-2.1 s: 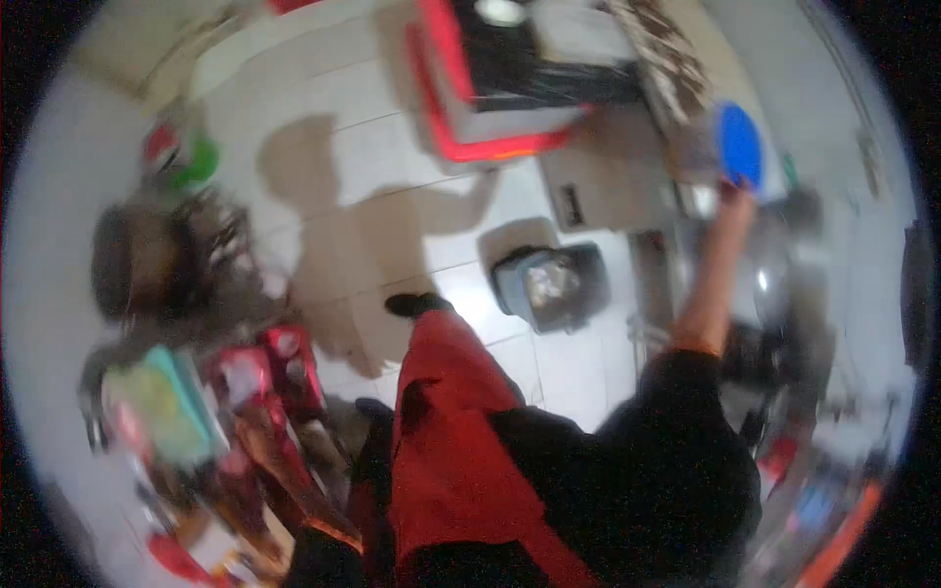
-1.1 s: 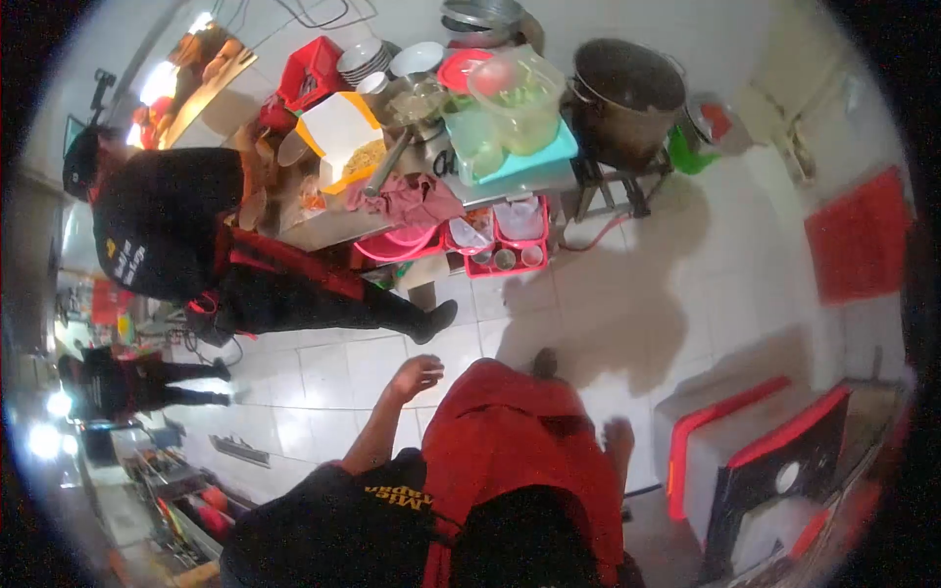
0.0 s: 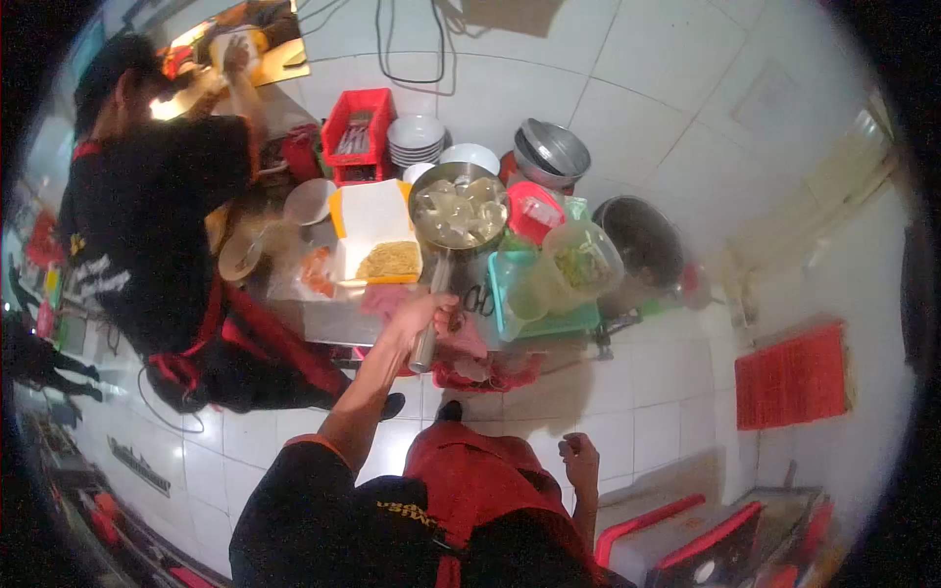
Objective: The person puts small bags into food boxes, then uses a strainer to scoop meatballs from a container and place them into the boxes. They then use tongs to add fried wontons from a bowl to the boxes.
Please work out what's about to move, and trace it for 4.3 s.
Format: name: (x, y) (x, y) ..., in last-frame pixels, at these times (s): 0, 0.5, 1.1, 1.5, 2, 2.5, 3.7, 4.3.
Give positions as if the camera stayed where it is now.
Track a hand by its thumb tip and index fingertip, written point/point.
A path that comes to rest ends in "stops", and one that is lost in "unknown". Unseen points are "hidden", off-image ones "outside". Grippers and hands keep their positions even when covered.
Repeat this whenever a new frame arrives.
steel saucepan with long handle: (459, 212) (412, 388) (280, 552) (226, 563) (189, 497) (169, 426) (146, 334) (133, 327)
small clear bag of broth: hidden hidden hidden hidden (150, 499) (122, 357) hidden hidden
left hand: (455, 293)/(445, 300) (408, 536)/(399, 530) outside outside (199, 572)/(199, 568) (146, 497)/(150, 492) (121, 368)/(128, 366) (107, 360)/(109, 360)
right hand: (564, 439)/(567, 435) (488, 489)/(490, 478) outside (216, 581)/(214, 575) (152, 503)/(155, 500) (119, 342)/(125, 343) (117, 295)/(113, 291) (115, 280)/(115, 279)

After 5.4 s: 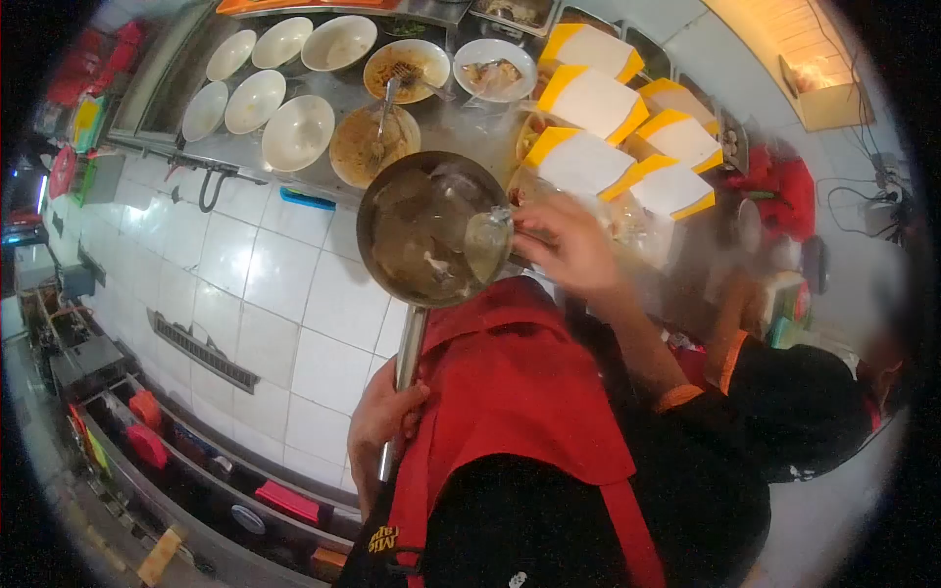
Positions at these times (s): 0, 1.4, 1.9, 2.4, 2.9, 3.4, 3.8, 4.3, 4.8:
steel saucepan with long handle: (434, 234) (454, 145) (481, 123) (470, 106) (437, 81) (454, 87) (486, 91) (497, 74) (482, 58)
small clear bag of broth: (487, 243) (561, 135) (569, 135) stops
small clear bag of broth: hidden hidden (496, 135) (554, 61) (580, 63) hidden hidden hidden hidden
small clear bag of broth: hidden hidden hidden hidden hidden hidden (456, 101) (463, 82) (696, 104)
small clear bag of broth: hidden (425, 110) (459, 85) (449, 67) (417, 46) (434, 51) (472, 52) (491, 38) (475, 21)
left hand: (427, 385)/(418, 373) (486, 293)/(475, 284) (472, 272)/(462, 256) (446, 249)/(437, 236) (445, 203)/(436, 201) (444, 220)/(434, 207) (458, 225)/(448, 213) (461, 203)/(457, 191) (458, 176)/(445, 172)
right hand: (529, 227)/(526, 203) (585, 97)/(586, 89) (522, 146)/(525, 149) (605, 46)/(608, 48) (600, 50)/(607, 54) (546, 55)/(551, 50) (499, 106)/(503, 97) (505, 94)/(509, 96) (714, 108)/(716, 115)

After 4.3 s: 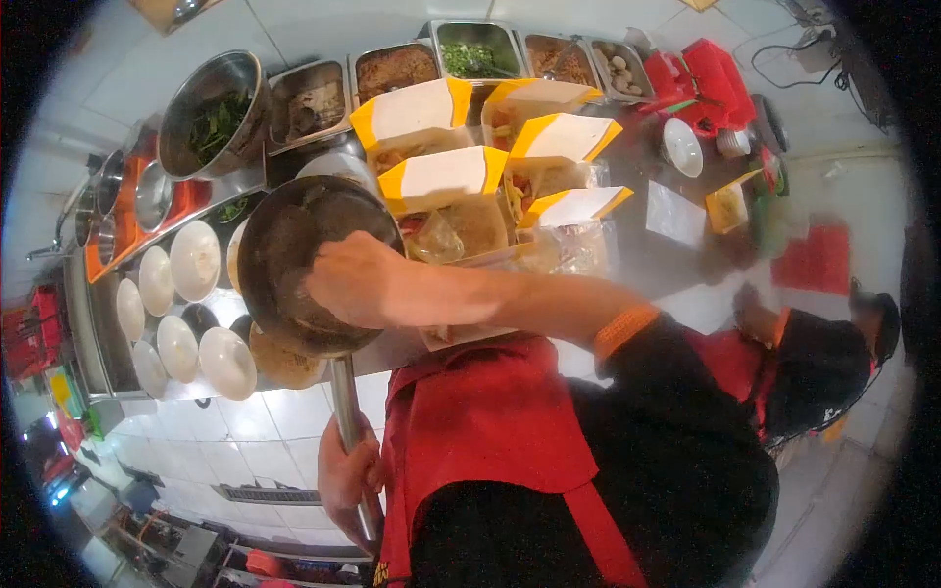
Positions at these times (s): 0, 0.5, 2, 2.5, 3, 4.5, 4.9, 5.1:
steel saucepan with long handle: (319, 270) (295, 265) (325, 270) (324, 271) (283, 263) (260, 347) (272, 391) (345, 443)
small clear bag of broth: (301, 291) (547, 149) (539, 184) (539, 184) (539, 184) hidden hidden hidden
small clear bag of broth: hidden (323, 297) (341, 303) (370, 272) (524, 114) hidden hidden hidden
small clear bag of broth: (287, 235) (260, 230) (292, 238) (293, 237) (249, 229) (225, 316) (235, 369) (313, 418)
left hand: (372, 440)/(363, 426) (354, 429)/(344, 415) (386, 439)/(377, 429) (378, 440)/(369, 428) (348, 427)/(343, 419) (328, 491)/(317, 477) (341, 527)/(331, 509) (395, 557)/(381, 541)
right hand: (339, 294)/(344, 288) (573, 146)/(582, 144) (376, 312)/(368, 294) (412, 270)/(376, 243) (550, 106)/(547, 93) (525, 397)/(524, 375) (539, 426)/(541, 404) (554, 454)/(555, 433)

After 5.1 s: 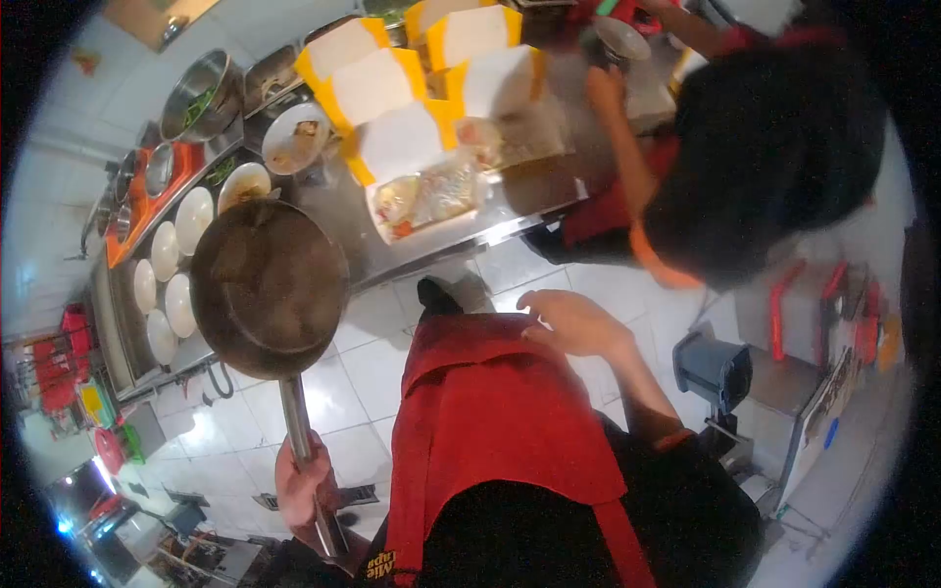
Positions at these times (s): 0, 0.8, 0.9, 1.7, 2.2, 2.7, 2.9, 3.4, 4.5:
steel saucepan with long handle: (269, 293) (673, 417) (692, 412) (821, 262) (815, 155) (784, 89) (776, 79) (764, 70) (792, 72)
small clear bag of broth: (238, 257) (661, 374) (684, 371) (813, 243) (802, 141) hidden hidden hidden hidden
left hand: (322, 453)/(315, 438) (592, 500)/(588, 486) (619, 482)/(612, 470) (795, 310)/(792, 310) (801, 195)/(799, 197) (765, 116)/(767, 119) (756, 104)/(760, 108) (754, 105)/(756, 109) (781, 53)/(777, 42)
right hand: (529, 329)/(528, 306) (600, 460)/(602, 453) (597, 469)/(598, 464) (719, 399)/(714, 398) (744, 348)/(742, 354) (769, 305)/(767, 310) (779, 289)/(777, 293) (781, 257)/(779, 257) (785, 205)/(784, 207)

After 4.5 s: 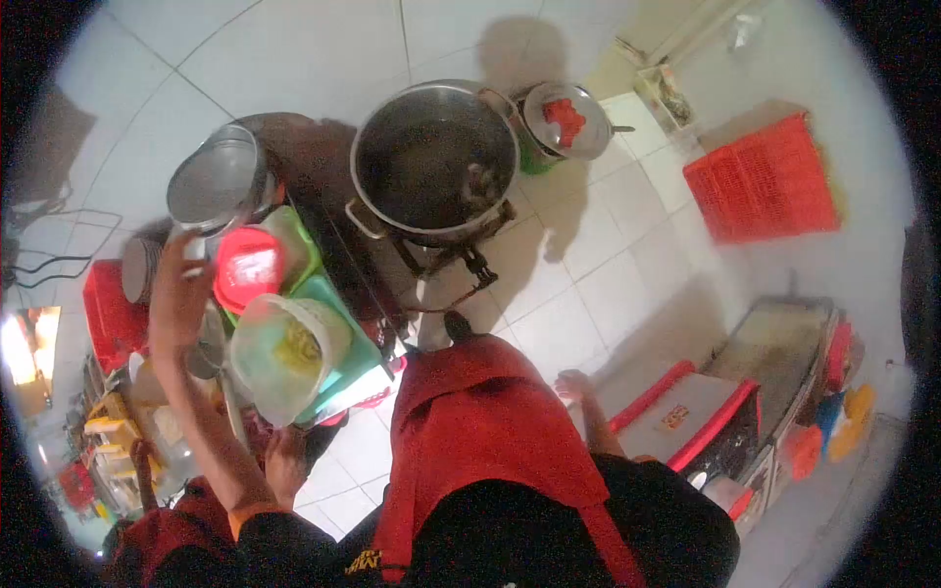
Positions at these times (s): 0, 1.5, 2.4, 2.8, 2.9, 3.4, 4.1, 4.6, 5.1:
round metal pot lid with red cloth: (566, 121) (567, 121) (615, 134) (609, 152) (609, 155) (593, 156) (595, 147) (595, 149) (599, 141)
wire strainer with wooden handle: (622, 129) (622, 129) (622, 129) (622, 129) (622, 129) (558, 132) (596, 126) (553, 123) (565, 123)
scoop of meatballs: hidden hidden (594, 76) (594, 76) (594, 76) (594, 76) (594, 76) (570, 73) (583, 71)
left hand: (203, 270)/(197, 232) (586, 385)/(585, 392) (602, 159)/(593, 146) (605, 174)/(600, 160) (607, 180)/(600, 165) (591, 187)/(578, 179) (592, 187)/(577, 175) (590, 193)/(574, 180) (591, 185)/(577, 175)
right hand: (565, 367)/(561, 372) (573, 122)/(572, 117) (620, 158)/(617, 149) (613, 164)/(607, 158) (610, 156)/(604, 153) (611, 147)/(607, 142) (624, 142)/(620, 136) (596, 149)/(592, 148) (612, 159)/(607, 157)

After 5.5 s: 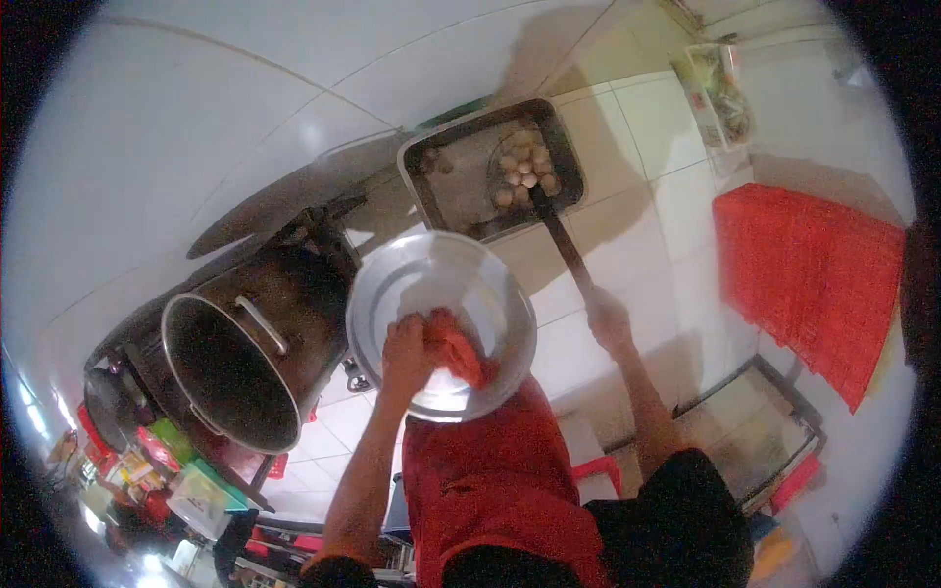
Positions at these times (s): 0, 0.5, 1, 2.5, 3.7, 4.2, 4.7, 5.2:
round metal pot lid with red cloth: (440, 325) (467, 198) (470, 180) outside hidden hidden hidden hidden
wire strainer with wooden handle: (535, 191) (604, 199) (573, 237) outside outside (222, 575) (183, 548) (146, 519)
scoop of meatballs: (525, 166) (591, 166) (532, 228) outside outside outside (176, 571) (141, 538)
left hand: (442, 345)/(422, 318) (471, 205)/(463, 183) (475, 184)/(467, 173) outside outside outside/(248, 587) (201, 564)/(202, 562) (163, 538)/(164, 537)
right hand: (589, 301)/(589, 286) (635, 348)/(634, 333) (620, 401)/(616, 388) outside (250, 576)/(256, 576) (223, 558)/(223, 557) (191, 530)/(192, 529) (148, 509)/(147, 506)

